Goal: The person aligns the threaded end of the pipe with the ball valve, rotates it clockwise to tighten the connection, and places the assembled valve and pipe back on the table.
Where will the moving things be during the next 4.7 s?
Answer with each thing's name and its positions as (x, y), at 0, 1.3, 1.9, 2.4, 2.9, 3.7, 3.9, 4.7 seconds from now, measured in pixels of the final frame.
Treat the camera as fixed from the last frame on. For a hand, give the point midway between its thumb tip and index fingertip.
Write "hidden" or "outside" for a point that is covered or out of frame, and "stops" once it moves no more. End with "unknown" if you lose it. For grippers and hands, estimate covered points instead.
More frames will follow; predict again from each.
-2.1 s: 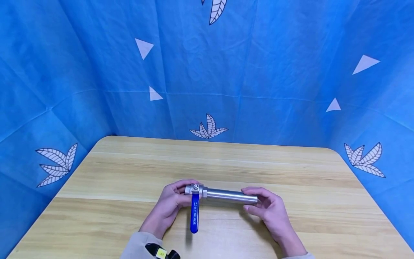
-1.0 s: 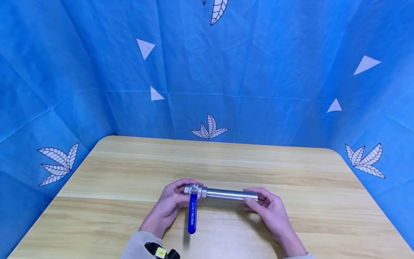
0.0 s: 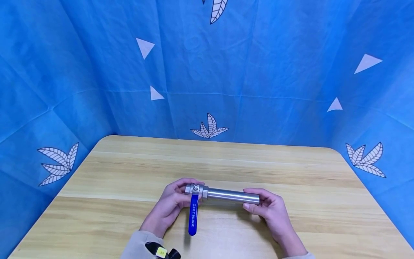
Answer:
right hand: (242, 200) (237, 202) (239, 199) (238, 200) (238, 202) (241, 196) (241, 196) (242, 189)

